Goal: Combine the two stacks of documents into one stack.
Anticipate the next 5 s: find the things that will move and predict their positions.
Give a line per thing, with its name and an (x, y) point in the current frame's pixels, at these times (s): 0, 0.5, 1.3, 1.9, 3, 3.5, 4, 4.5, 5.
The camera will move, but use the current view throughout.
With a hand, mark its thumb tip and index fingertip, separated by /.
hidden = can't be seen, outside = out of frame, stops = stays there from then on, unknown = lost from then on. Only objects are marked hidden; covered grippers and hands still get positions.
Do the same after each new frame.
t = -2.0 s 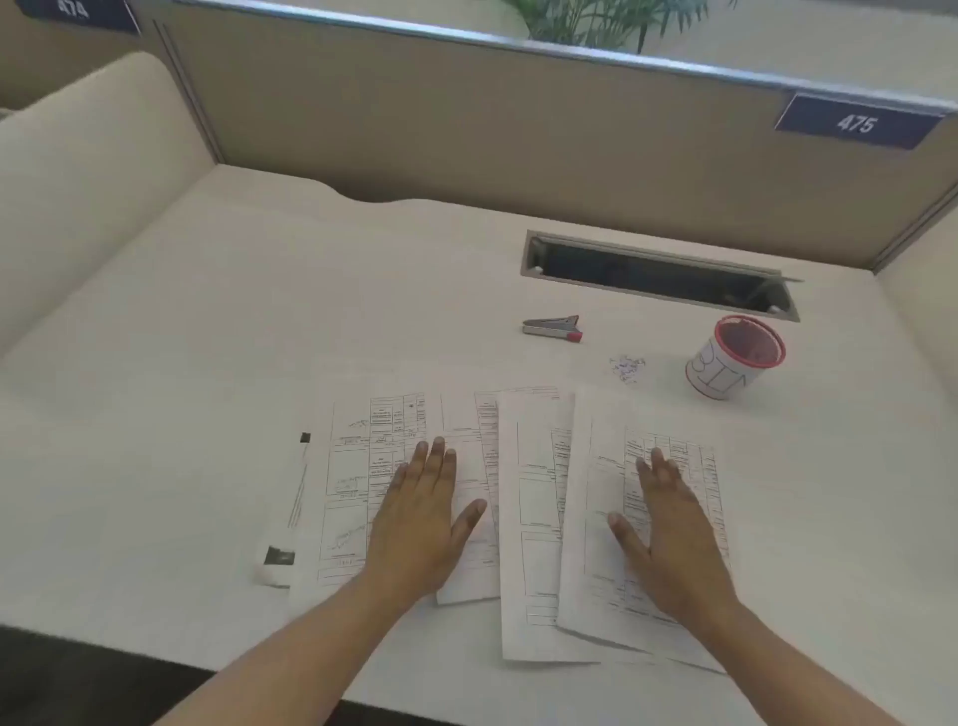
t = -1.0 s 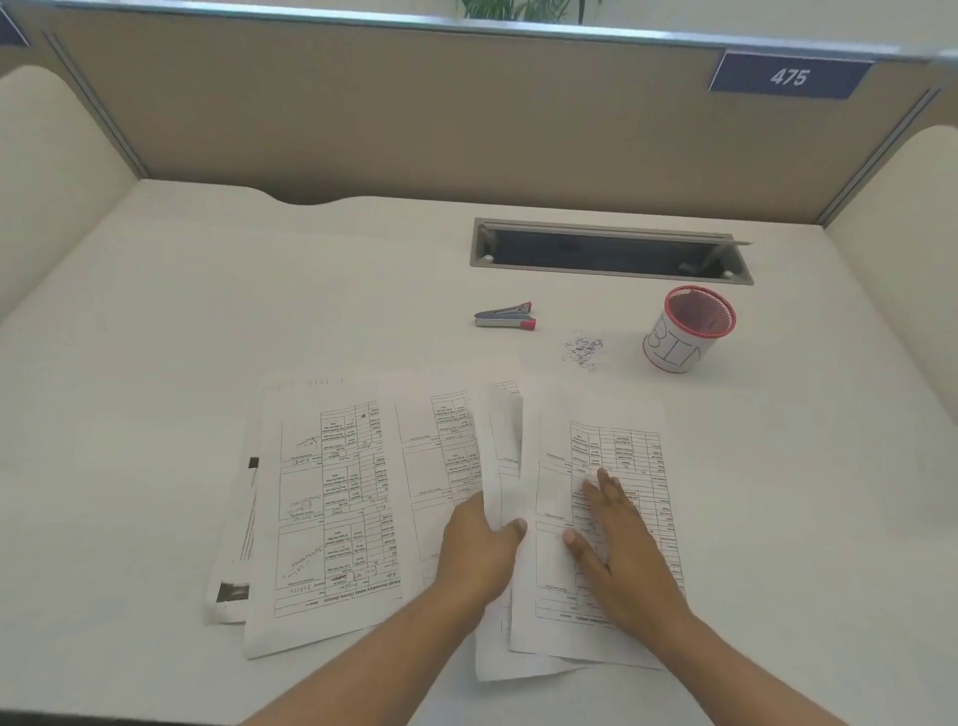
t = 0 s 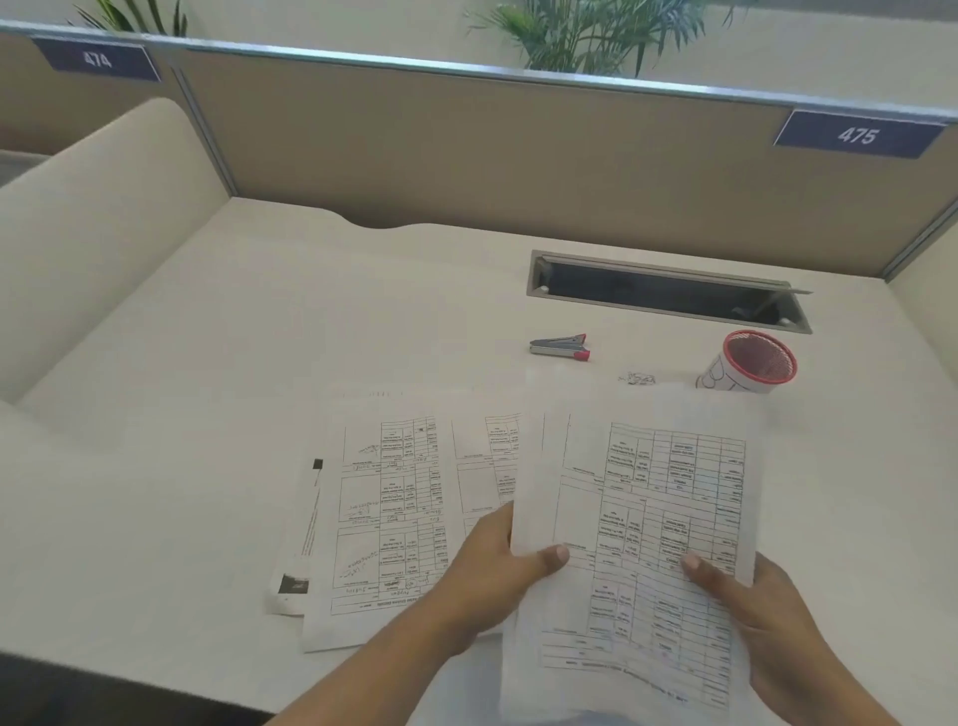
stack of printed forms with signatures: (383, 516) (383, 516) (385, 503) (350, 494) (283, 426) (500, 491) (510, 523) (507, 490) (531, 422)
stack of printed forms: (632, 561) (621, 536) (564, 523) (561, 521) (562, 512) hidden hidden hidden hidden
left hand: (567, 544)/(567, 512) (462, 489)/(456, 475) (373, 529)/(298, 516) (235, 489)/(251, 499) (172, 473)/(180, 479) (377, 501)/(388, 491) (413, 499)/(417, 480) (432, 485)/(440, 457) (475, 442)/(479, 416)
right hand: (684, 562)/(672, 537) (670, 538)/(660, 525) (605, 511)/(599, 498) (599, 506)/(601, 496) (601, 497)/(600, 492) unknown

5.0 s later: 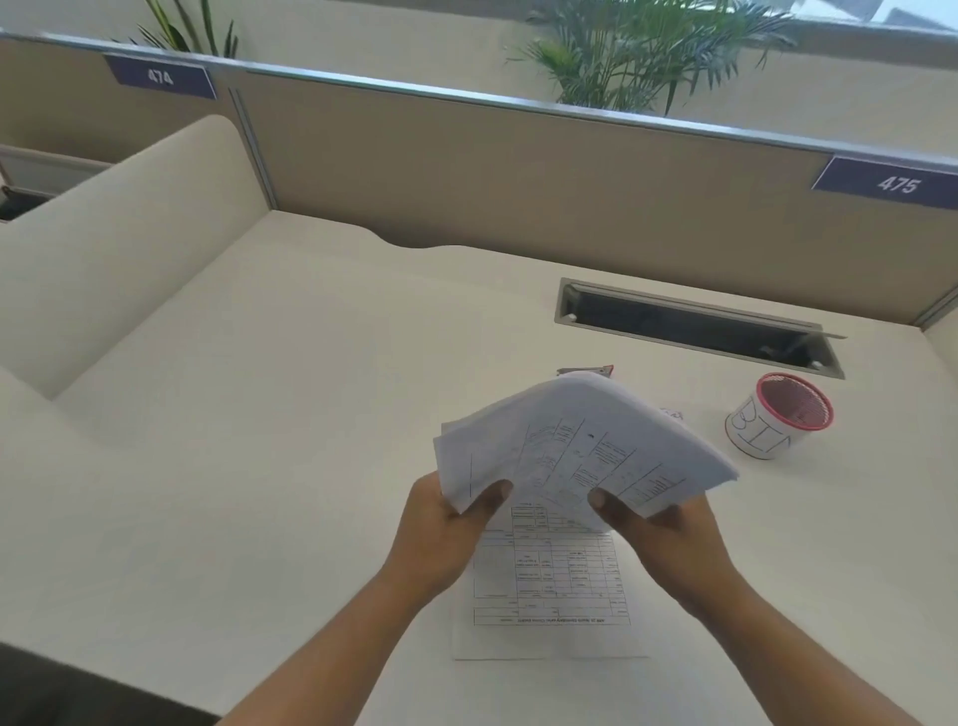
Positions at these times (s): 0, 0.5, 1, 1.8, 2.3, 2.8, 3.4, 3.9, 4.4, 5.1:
stack of printed forms with signatures: (566, 457) (451, 457) (390, 528) (414, 534) (510, 496) (541, 485) (596, 436) (589, 417) (609, 397) (595, 406)
single printed sheet: (551, 569) (551, 569) (553, 532) (617, 505) (660, 475) hidden hidden hidden hidden hidden
left hand: (509, 473)/(518, 449) (410, 452)/(409, 434) (342, 511)/(338, 488) (371, 505)/(365, 485) (437, 456)/(443, 437) (481, 456)/(449, 404) (559, 398)/(543, 366) (556, 379)/(552, 359) (565, 385)/(569, 352) (545, 394)/(559, 376)
right hand: (591, 492)/(601, 449) (609, 527)/(630, 493) (573, 555)/(623, 537) (642, 520)/(634, 516) (610, 502)/(589, 498) (607, 492)/(585, 479) (656, 409)/(672, 391) (645, 407)/(647, 374) (658, 392)/(667, 364) (628, 441)/(631, 398)

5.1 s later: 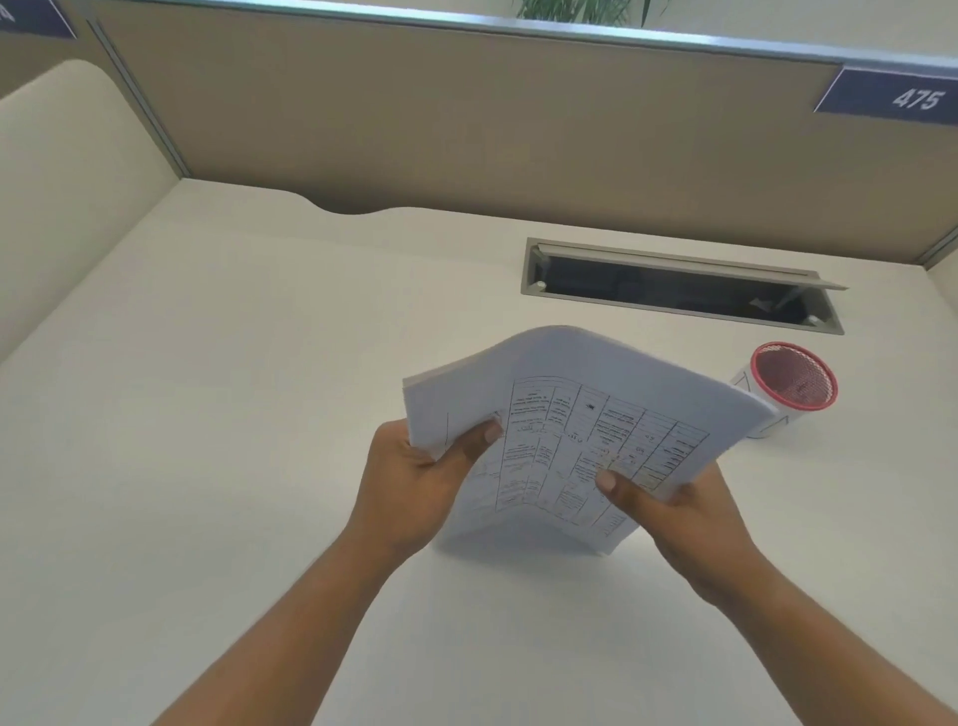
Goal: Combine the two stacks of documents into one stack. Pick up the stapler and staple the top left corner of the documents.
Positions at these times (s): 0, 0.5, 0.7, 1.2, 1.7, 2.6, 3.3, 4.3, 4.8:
stack of printed forms with signatures: (557, 437) (481, 480) (466, 468) (461, 469) (465, 485) (460, 482) (502, 652) (555, 675) (482, 561)
small silver and pink stapler: (568, 353) (568, 353) (568, 353) (559, 349) (547, 341) (532, 380) (617, 497) (606, 508) (607, 339)
left hand: (493, 424)/(508, 403) (416, 391)/(432, 393) (402, 392)/(418, 381) (406, 396)/(405, 383) (417, 390)/(398, 352) (413, 381)/(413, 372) (495, 487)/(506, 473) (500, 506)/(511, 485) (424, 436)/(429, 422)
right hand: (600, 475)/(602, 425) (550, 428)/(533, 424) (570, 361)/(568, 363) (567, 364)/(568, 349) (549, 343)/(553, 329) (527, 351)/(503, 363) (566, 553)/(539, 459) (550, 564)/(531, 490) (611, 351)/(621, 312)

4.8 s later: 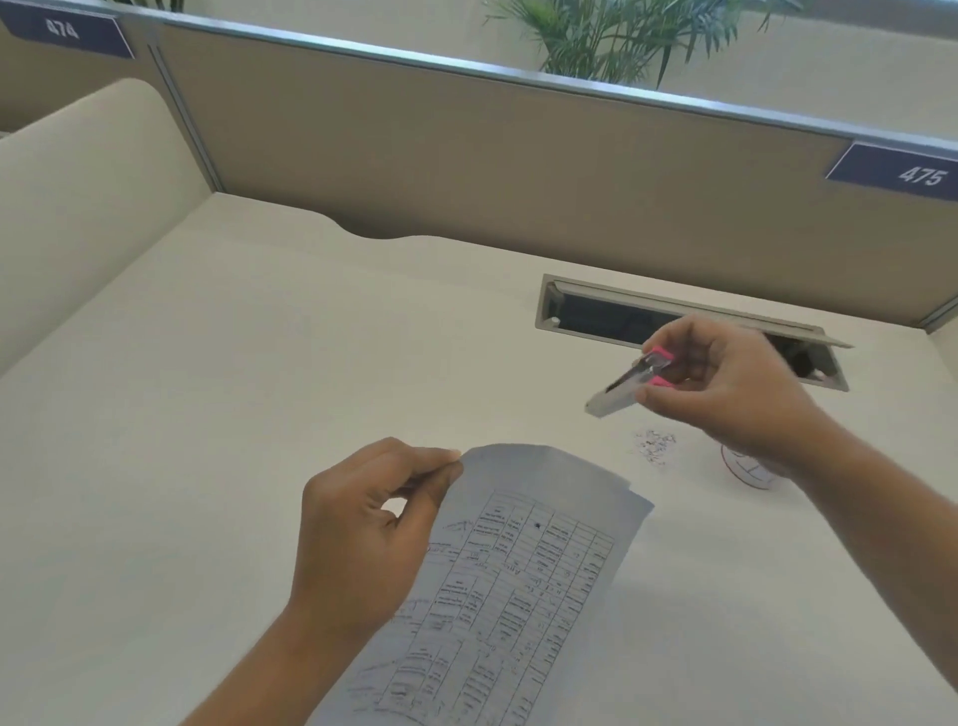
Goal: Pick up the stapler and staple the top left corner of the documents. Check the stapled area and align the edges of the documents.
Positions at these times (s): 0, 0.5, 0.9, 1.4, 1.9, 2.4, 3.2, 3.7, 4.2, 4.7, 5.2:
stack of printed forms with signatures: (501, 599) (496, 511) (504, 511) (520, 600) outside outside outside (651, 720) (648, 667) (631, 646) (645, 631)
small silver and pink stapler: (629, 383) (553, 388) (553, 391) stops
left hand: (450, 467)/(456, 454) (453, 443)/(463, 438) (465, 444)/(472, 433) (499, 488)/(510, 474) (572, 647)/(599, 636) outside/(643, 613) outside/(729, 721) outside/(646, 619) (501, 637)/(529, 610) (500, 626)/(523, 632) (509, 608)/(517, 585)
right hand: (633, 396)/(644, 359) (575, 411)/(577, 384) (570, 411)/(578, 373) (602, 476)/(572, 508) (676, 681)/(617, 659) outside/(661, 690) (723, 724)/outside (714, 706)/(633, 666) (669, 716)/(592, 671) outside/(579, 671) (676, 704)/(598, 668)

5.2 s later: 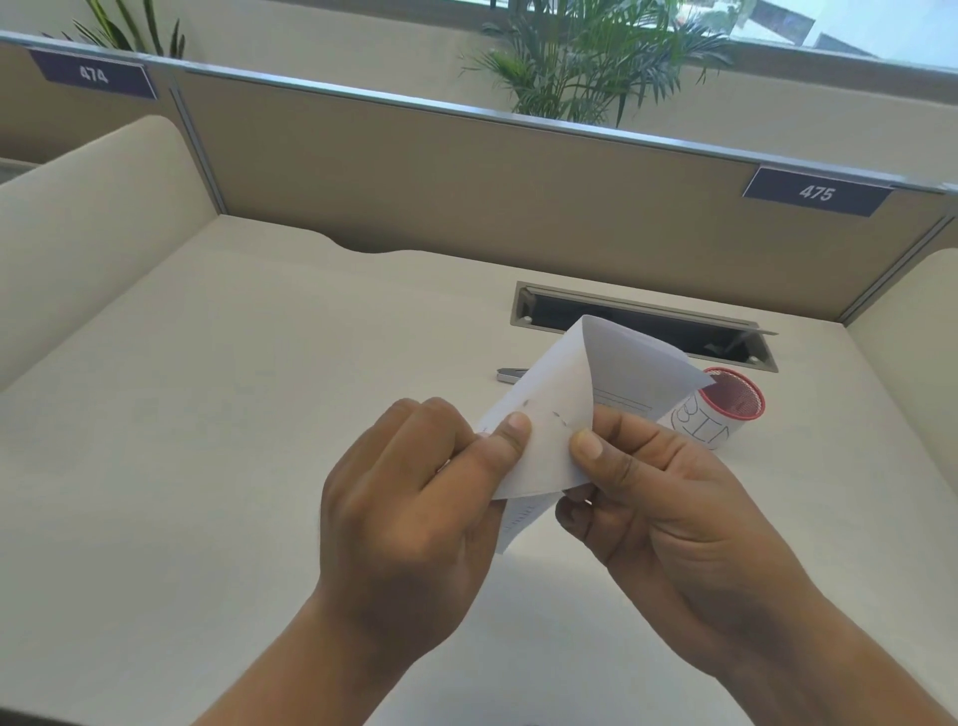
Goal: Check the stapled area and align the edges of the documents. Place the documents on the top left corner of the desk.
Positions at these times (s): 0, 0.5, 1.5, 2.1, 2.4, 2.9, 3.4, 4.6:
stack of printed forms with signatures: (561, 419) (509, 476) (538, 445) (478, 410) (434, 367) (440, 318) (432, 314) (431, 318)
left hand: (481, 426)/(486, 417) (452, 358)/(472, 367) (484, 436)/(484, 424) (425, 391)/(430, 389) (390, 342)/(393, 343) (377, 349)/(383, 347) (385, 361)/(379, 361) (482, 436)/(461, 415)
right hand: (574, 441)/(531, 429) (669, 419)/(695, 379) (612, 476)/(600, 455) (546, 476)/(533, 470) (502, 420)/(489, 424) (484, 345)/(486, 344) (479, 350)/(481, 345) (568, 444)/(590, 408)

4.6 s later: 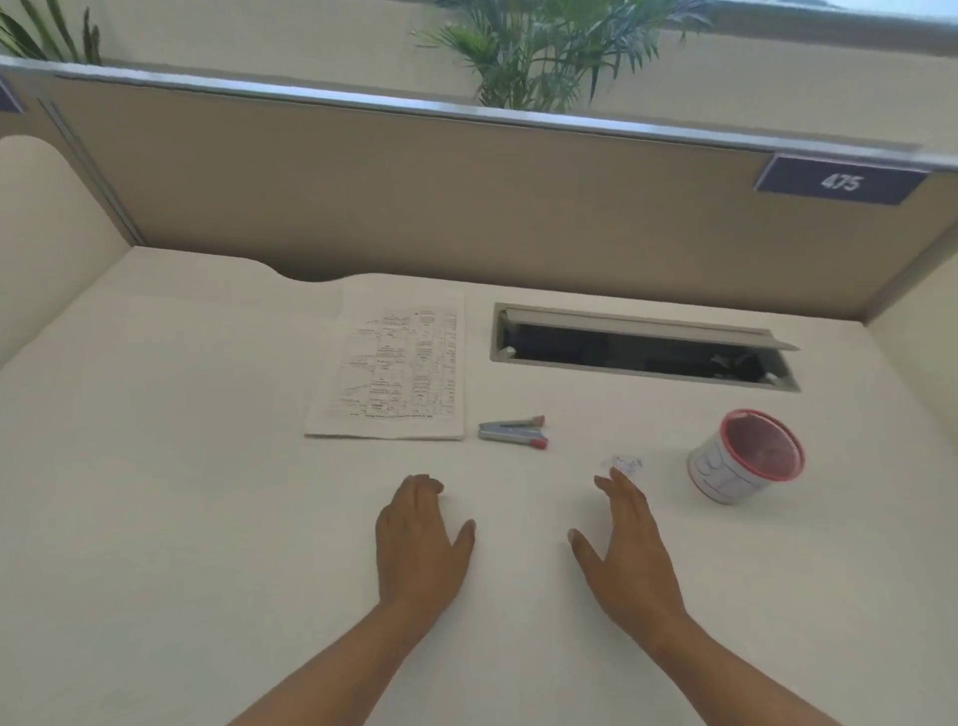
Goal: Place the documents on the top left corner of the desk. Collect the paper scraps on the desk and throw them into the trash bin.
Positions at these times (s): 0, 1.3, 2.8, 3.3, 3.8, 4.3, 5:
small paper scraps: (623, 467) (613, 476) (779, 424) (758, 463) (758, 463) hidden hidden
left hand: (468, 521)/(440, 493) (493, 538)/(455, 503) (496, 541)/(459, 505) (497, 540)/(458, 507) (499, 541)/(460, 505) (497, 539)/(459, 503) (491, 537)/(455, 503)
right hand: (574, 529)/(597, 477) (620, 477)/(615, 462) (770, 422)/(776, 425) (790, 434)/(757, 430) (773, 447)/(763, 446) (786, 403)/(756, 397) (601, 552)/(602, 485)

